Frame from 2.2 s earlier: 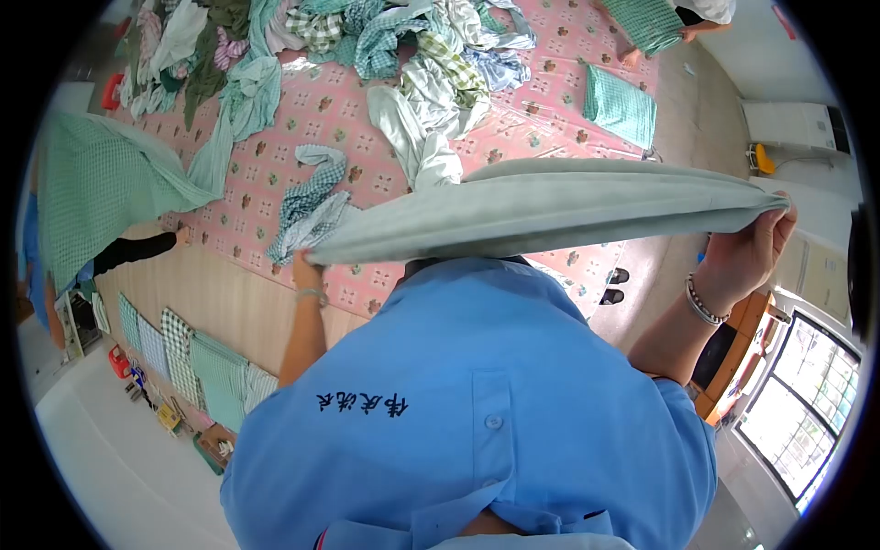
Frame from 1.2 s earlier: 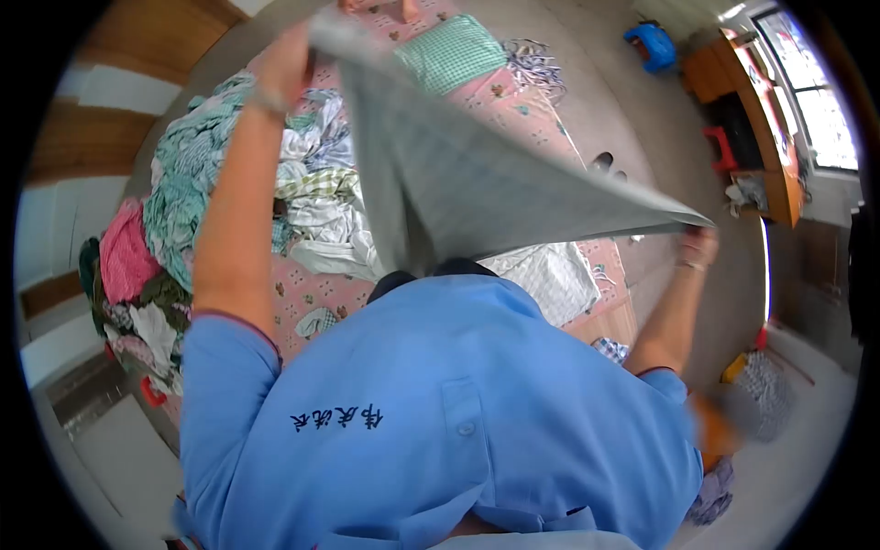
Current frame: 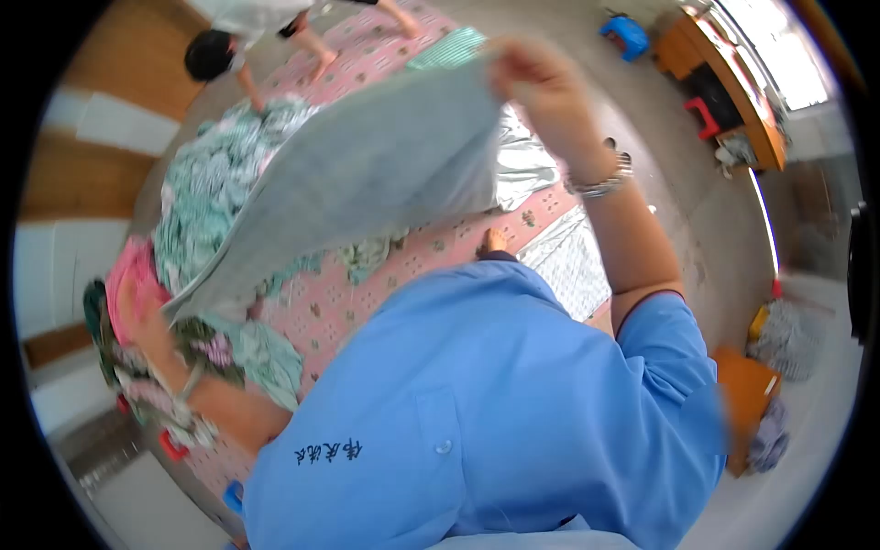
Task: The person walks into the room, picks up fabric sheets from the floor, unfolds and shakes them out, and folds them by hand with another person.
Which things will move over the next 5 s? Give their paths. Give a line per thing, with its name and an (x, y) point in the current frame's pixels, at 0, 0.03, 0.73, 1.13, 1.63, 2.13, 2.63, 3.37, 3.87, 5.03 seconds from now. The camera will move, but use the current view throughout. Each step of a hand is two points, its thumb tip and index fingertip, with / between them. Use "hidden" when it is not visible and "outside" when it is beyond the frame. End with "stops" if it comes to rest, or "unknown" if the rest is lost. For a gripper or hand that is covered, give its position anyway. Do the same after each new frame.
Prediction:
pale green checked sheet: (371, 165) (343, 193) (382, 194) (409, 142) (381, 149) (362, 167) (383, 57) (381, 202) (408, 243) (417, 258)
left hand: (152, 288)/(136, 269) (184, 271)/(166, 242) (270, 207)/(276, 202) (283, 114)/(270, 112) unknown
right hand: (506, 88)/(494, 68) (424, 116)/(405, 103) (453, 216)/(442, 198) (474, 191)/(471, 190) (489, 176)/(486, 175) (489, 181)/(487, 177) outside (559, 197)/(562, 195) (523, 215)/(525, 213) (446, 202)/(445, 203)

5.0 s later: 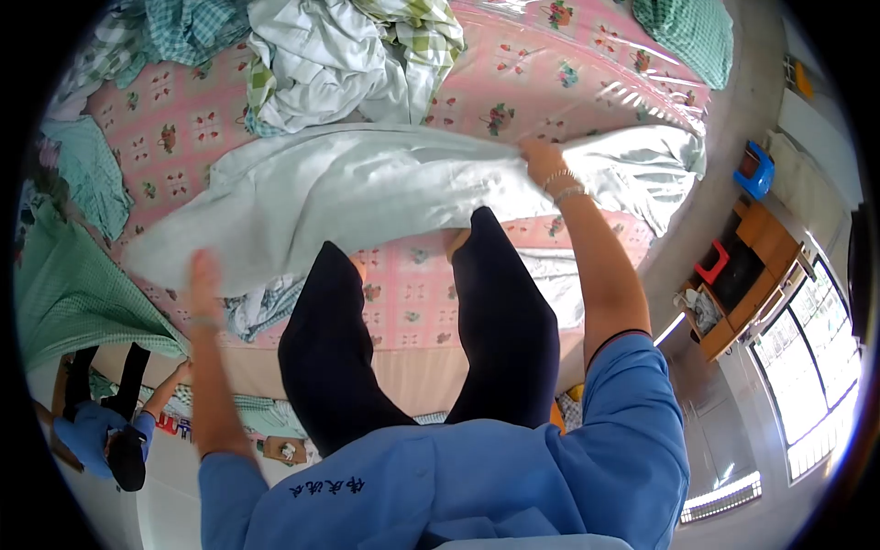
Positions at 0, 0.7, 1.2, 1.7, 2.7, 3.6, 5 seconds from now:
pale green checked sheet: (392, 186) hidden outside outside outside outside outside
left hand: (202, 274)/(203, 253) outside unknown

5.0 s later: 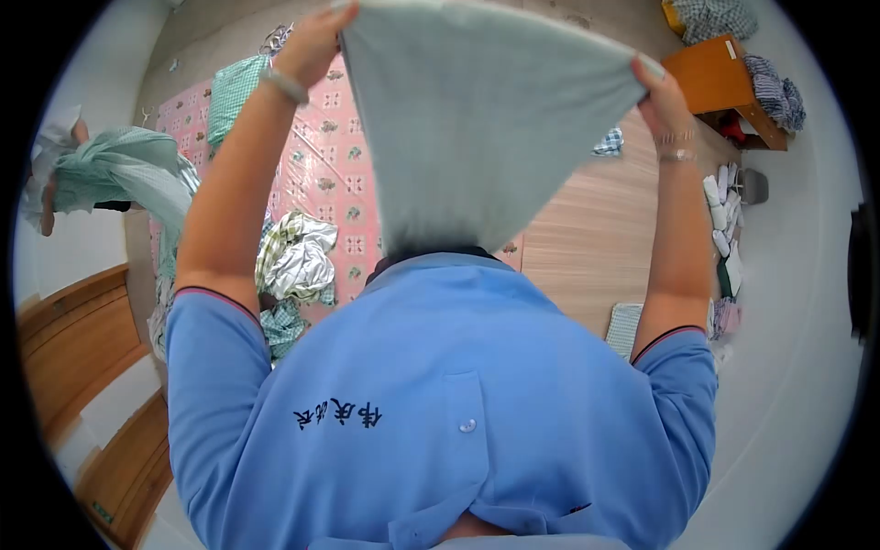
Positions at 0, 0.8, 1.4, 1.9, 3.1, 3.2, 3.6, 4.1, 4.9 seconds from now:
pale green checked sheet: (467, 117) (487, 144) (472, 122) (447, 91) stops
left hand: (352, 9)/(363, 20) (431, 183)/(435, 180) (435, 97)/(430, 100) (415, 142)/(411, 143) (288, 357)/(294, 352) (269, 348)/(276, 343) (245, 355)/(251, 350) (231, 394)/(234, 391) (198, 385)/(203, 382)
right hand: (639, 59)/(627, 55) (605, 175)/(602, 176) (555, 104)/(553, 108) (537, 103)/(534, 108) (241, 174)/(248, 169) (219, 176)/(226, 172) (155, 266)/(161, 263) (177, 309)/(182, 303) (166, 286)/(170, 282)

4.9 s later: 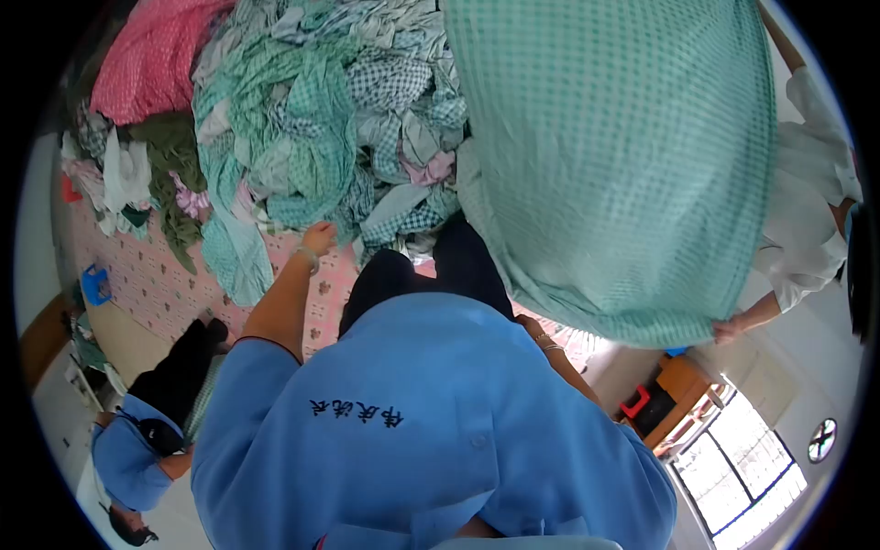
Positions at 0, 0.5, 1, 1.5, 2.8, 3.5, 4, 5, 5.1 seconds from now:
blue and white checked sheet: hidden (474, 38) (470, 52) (469, 54) (497, 391) (415, 524) (464, 516) (477, 513) (473, 529)
left hand: (336, 221)/(337, 223) (451, 92)/(447, 93) (466, 60)/(462, 62) (453, 71)/(460, 76) (435, 379)/(441, 357) (409, 527)/(407, 512) outside/(445, 549) (408, 521)/(399, 518) (437, 523)/(427, 523)
right hand: (511, 322)/(511, 322) (503, 269)/(505, 257) (473, 247)/(471, 235) (468, 253)/(469, 239) (509, 426)/(494, 407) (437, 438)/(429, 411) (529, 478)/(517, 468) (501, 517)/(498, 513) (486, 530)/(484, 527)

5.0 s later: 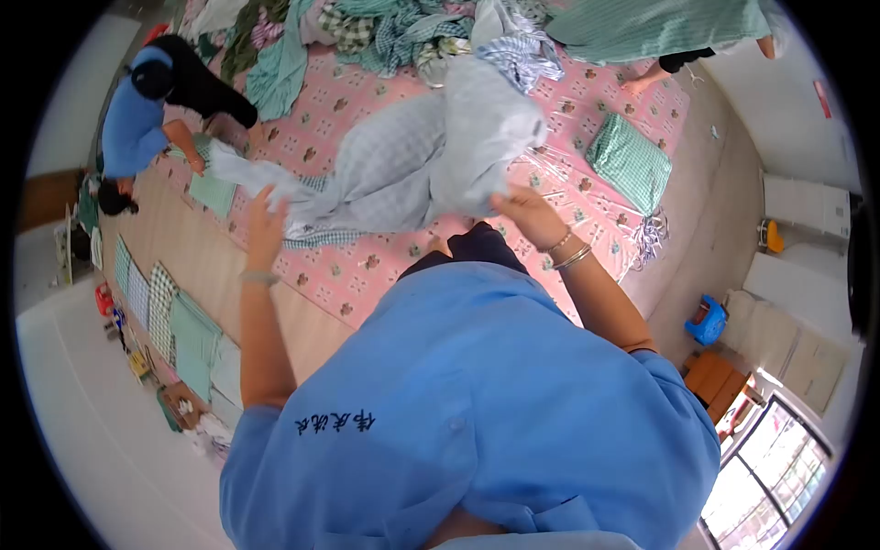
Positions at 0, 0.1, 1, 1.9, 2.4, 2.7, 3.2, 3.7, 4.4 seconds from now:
blue and white checked sheet: (433, 158) (412, 177) (495, 156) (627, 218) (477, 213) (302, 256) (380, 138) (464, 108) (636, 212)
left hand: (282, 203)/(272, 186) (334, 177)/(316, 149) (524, 215)/(528, 210) (512, 197)/(516, 196) (329, 176)/(341, 165) (77, 423)/(75, 365) unknown
right hand: (493, 202)/(486, 207) (444, 264)/(440, 264) (513, 232)/(503, 208) (779, 276)/(766, 235) (580, 219)/(557, 201) (492, 248)/(479, 223) (695, 16)/(686, 9) (527, 198)/(526, 148) (834, 301)/(838, 280)

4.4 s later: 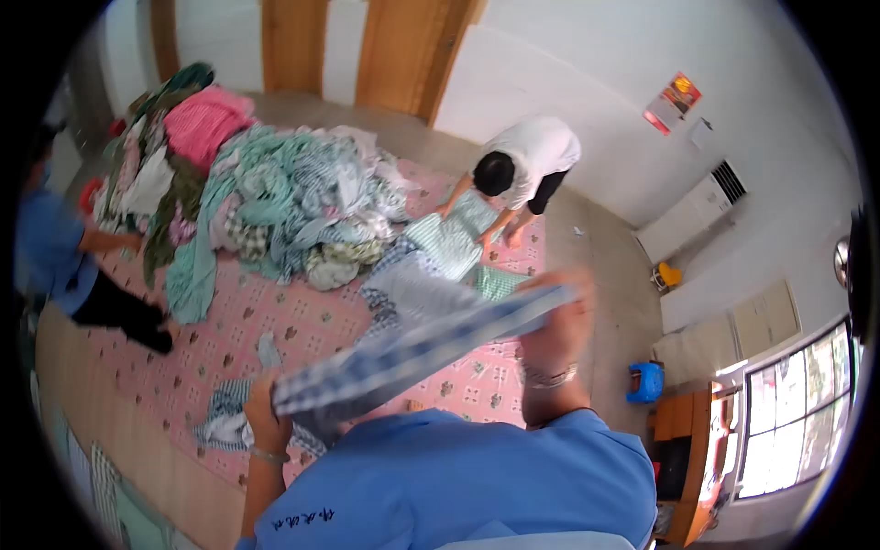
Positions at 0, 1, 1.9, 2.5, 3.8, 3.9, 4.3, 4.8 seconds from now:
blue and white checked sheet: (413, 337) (338, 381) (422, 366) (367, 379) (316, 355) (302, 373) (313, 382) (353, 353)
left hand: (288, 394)/(280, 376) (293, 390)/(291, 373) (304, 391)/(304, 379) (385, 428)/(377, 424) (313, 508)/(313, 509) (328, 492)/(331, 500) (302, 405)/(309, 398) (331, 389)/(338, 388)
right hand: (553, 299)/(550, 286) (391, 364)/(375, 330) (707, 290)/(701, 275) (420, 377)/(404, 374) (323, 147)/(326, 133) (291, 212)/(288, 204) (314, 383)/(310, 375) (355, 396)/(338, 388)

